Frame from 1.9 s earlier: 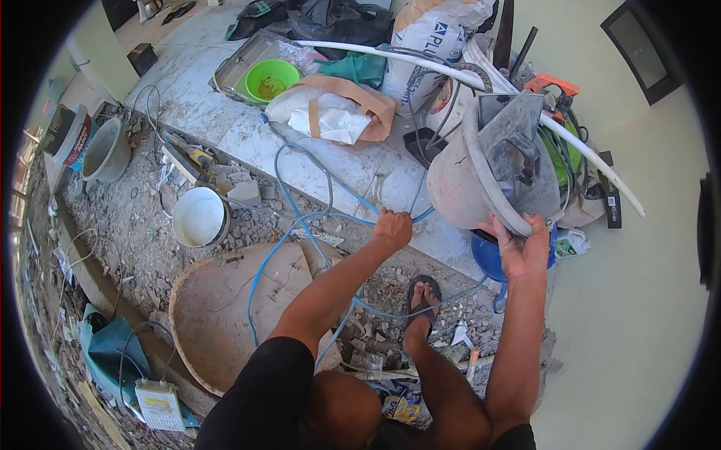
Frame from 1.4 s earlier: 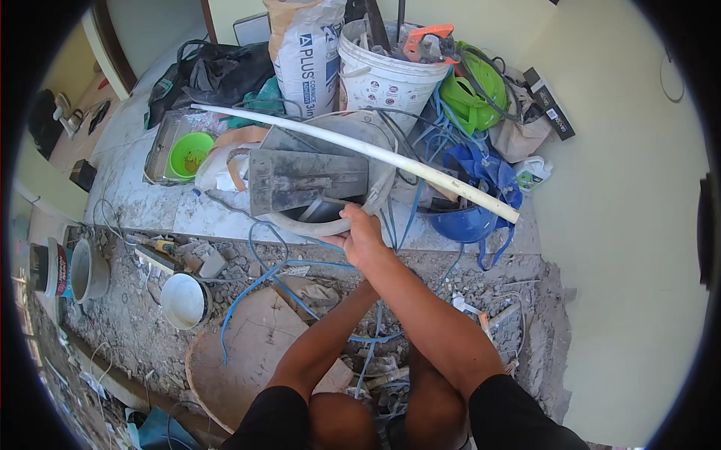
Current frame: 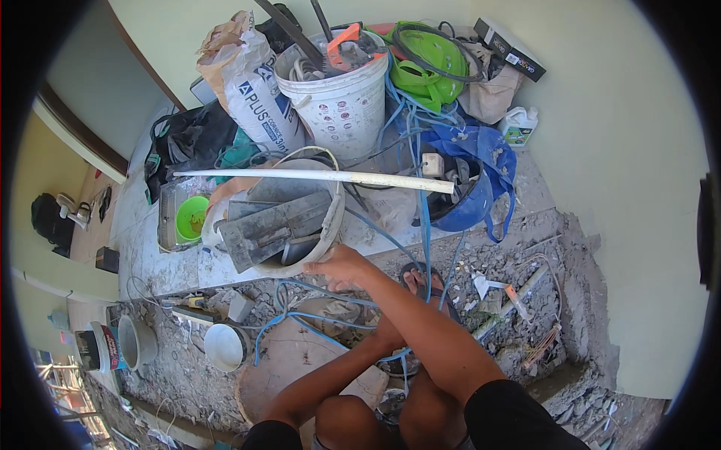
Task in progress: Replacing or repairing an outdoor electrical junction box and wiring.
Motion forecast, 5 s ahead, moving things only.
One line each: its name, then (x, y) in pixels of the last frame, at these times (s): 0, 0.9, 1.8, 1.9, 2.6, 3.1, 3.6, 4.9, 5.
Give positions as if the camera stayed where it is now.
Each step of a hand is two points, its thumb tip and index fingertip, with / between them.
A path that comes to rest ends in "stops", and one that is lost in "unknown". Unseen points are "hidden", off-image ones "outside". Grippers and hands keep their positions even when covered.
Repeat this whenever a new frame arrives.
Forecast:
long blue cable: (403, 343) (509, 234) (563, 182) (552, 201) (539, 242) (531, 265) (565, 206) (464, 166) (455, 163)
cream extension socket with cord: (433, 164) (433, 164) (488, 127) (480, 131) (479, 130) (443, 131) (230, 161) (269, 154) (269, 154)
left hand: (423, 316)/(419, 300) (416, 323)/(400, 306) (483, 239)/(476, 237) (480, 173)/(473, 172) (418, 95)/(402, 105) (463, 110)/(440, 122) (245, 125)/(253, 145) (472, 116)/(475, 120) (466, 115)/(470, 120)
right hand: (320, 272)/(331, 264) (530, 146)/(538, 163) (565, 182)/(567, 185) (556, 205)/(563, 214) (574, 188)/(574, 197) (568, 210)/(569, 222) (590, 145)/(592, 169) (557, 161)/(540, 195) (498, 130)/(492, 145)

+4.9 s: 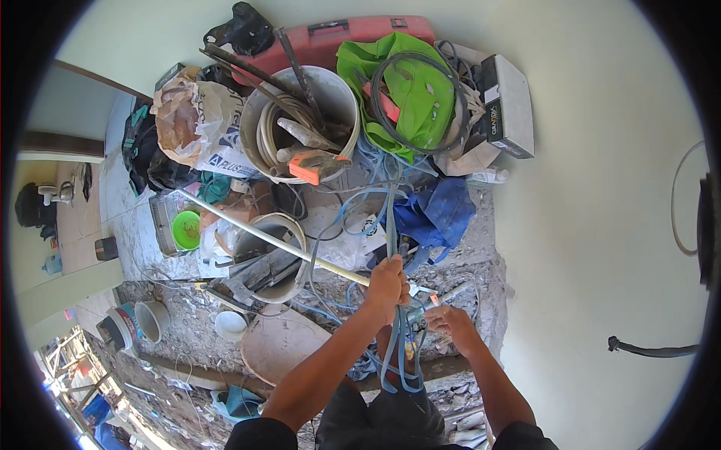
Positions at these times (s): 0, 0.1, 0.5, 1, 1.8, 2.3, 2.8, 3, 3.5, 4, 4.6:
long blue cable: (393, 256) (386, 254) (394, 256) (390, 275) (391, 217) (438, 167) (540, 287) (501, 331) (490, 331) (410, 241) (398, 291)
coil of dark cable: (418, 102) (418, 102) (418, 102) (423, 85) (420, 96) stops
left hand: (399, 256)/(396, 270) (393, 257)/(391, 270) (402, 269)/(401, 281) (390, 371)/(392, 372) (385, 438)/(378, 436) (381, 419)/(374, 419) (352, 373)/(344, 362) (363, 340)/(355, 318) (401, 264)/(402, 274) (426, 302)/(412, 281) (383, 279)/(379, 263)
right hand: (444, 308)/(427, 314) (426, 246)/(419, 249) (387, 147)/(400, 104) (404, 120)/(405, 77) (385, 166)/(393, 147) (440, 195)/(453, 176) (503, 301)/(540, 314) (491, 332)/(531, 339) (464, 354)/(496, 357) (425, 232)/(433, 207) (416, 291)/(420, 263)

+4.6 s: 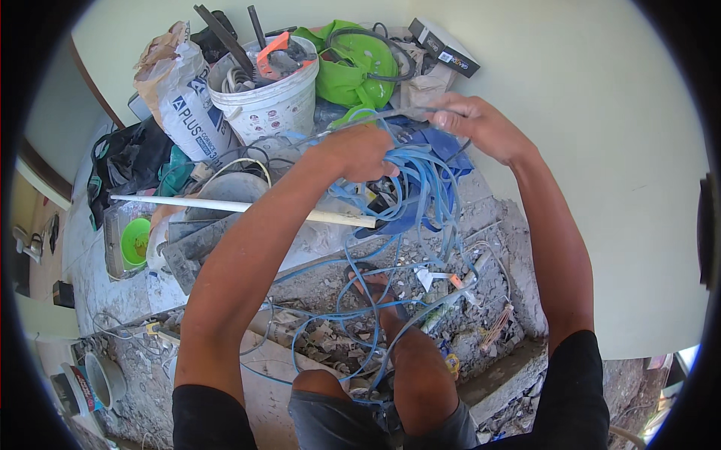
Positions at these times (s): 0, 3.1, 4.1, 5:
long blue cable: (417, 180) (483, 163) (485, 381) (481, 368)
right hand: (437, 110)/(427, 116) (627, 332)/(608, 333) (590, 330)/(582, 326) (529, 356)/(532, 336)

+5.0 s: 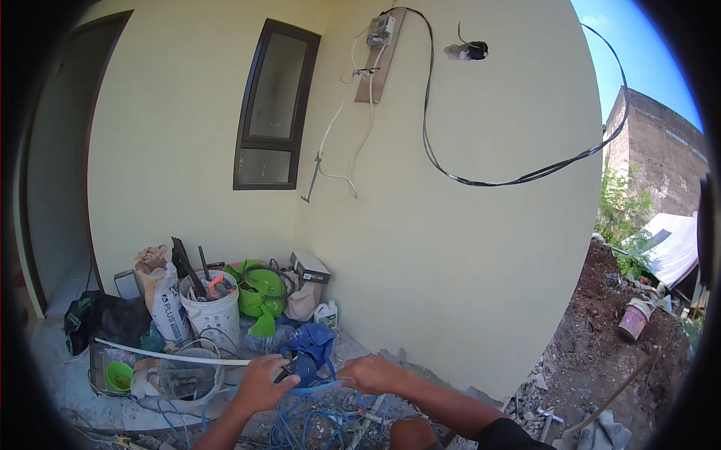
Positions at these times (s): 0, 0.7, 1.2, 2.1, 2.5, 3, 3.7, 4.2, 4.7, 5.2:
long blue cable: (315, 388) (321, 401) (288, 348) (284, 350) (294, 371) (229, 348) (267, 321) (242, 437) (151, 346) (218, 314)
left hand: (289, 379)/(274, 360) (159, 379)/(153, 368) (185, 338)/(183, 359) (172, 330)/(169, 352) (179, 351)/(169, 339) (123, 332)/(117, 345) (222, 314)/(208, 328) (98, 299)/(103, 301) unknown
right hand: (348, 383)/(349, 377) (434, 328)/(435, 331) (384, 352)/(385, 349) (399, 347)/(399, 347) (406, 340)/(411, 339) (391, 341)/(398, 343) (315, 342)/(322, 338) (288, 281)/(291, 302) (232, 431)/(237, 435) (361, 269)/(359, 269)

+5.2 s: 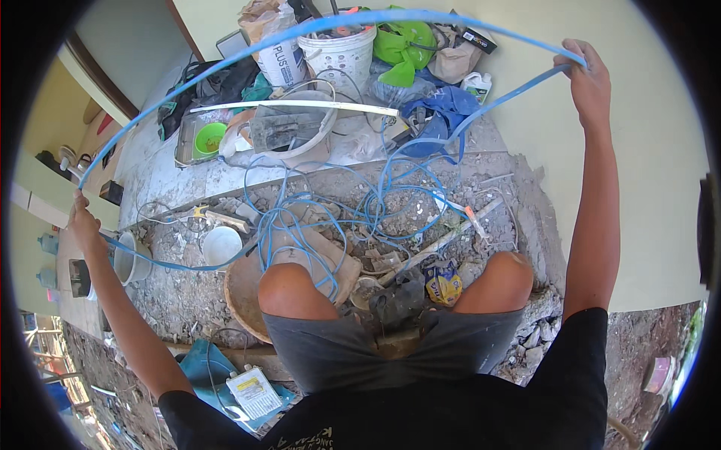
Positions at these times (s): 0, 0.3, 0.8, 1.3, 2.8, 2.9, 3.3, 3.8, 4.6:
long blue cable: (338, 20) (415, 238) (450, 108) (469, 179) (521, 206) (522, 203) (580, 152) (531, 140) (496, 206)
left hand: (82, 188)/(93, 200) (170, 157)/(163, 145) (212, 83)/(209, 117) (262, 130)/(254, 100) (465, 188)/(449, 189) (461, 187)/(447, 187) (486, 152)/(486, 155) (483, 145)/(481, 147) (486, 210)/(484, 214)
right hand: (574, 46)/(567, 46) (622, 102)/(619, 112) (561, 166)/(567, 168) (544, 191)/(560, 182) (565, 224)/(565, 226) (572, 223)/(571, 226) (633, 164)/(625, 156) (564, 127)/(555, 117) (511, 197)/(508, 202)

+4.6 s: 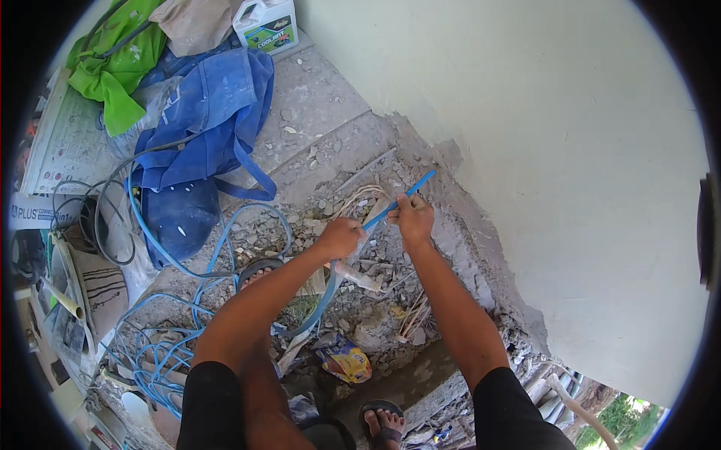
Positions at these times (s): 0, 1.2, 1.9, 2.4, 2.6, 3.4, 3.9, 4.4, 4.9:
long blue cable: (377, 218) (379, 209) (384, 205) (396, 210) (383, 193) (383, 204) (386, 206) (371, 207) (374, 241)
left hand: (362, 231)/(362, 237) (364, 225)/(365, 230) (373, 214)/(371, 222) (389, 212)/(385, 221) (378, 205)/(373, 215) (380, 215)/(373, 228) (365, 231)/(360, 245) (356, 236)/(354, 245) (360, 253)/(356, 256)
right hand: (399, 193)/(396, 203) (408, 177)/(399, 180) (404, 182)/(397, 181) (416, 179)/(408, 179) (402, 178)/(394, 179) (394, 192)/(386, 191) (421, 174)/(413, 172) (404, 174)/(397, 174) (404, 196)/(398, 200)

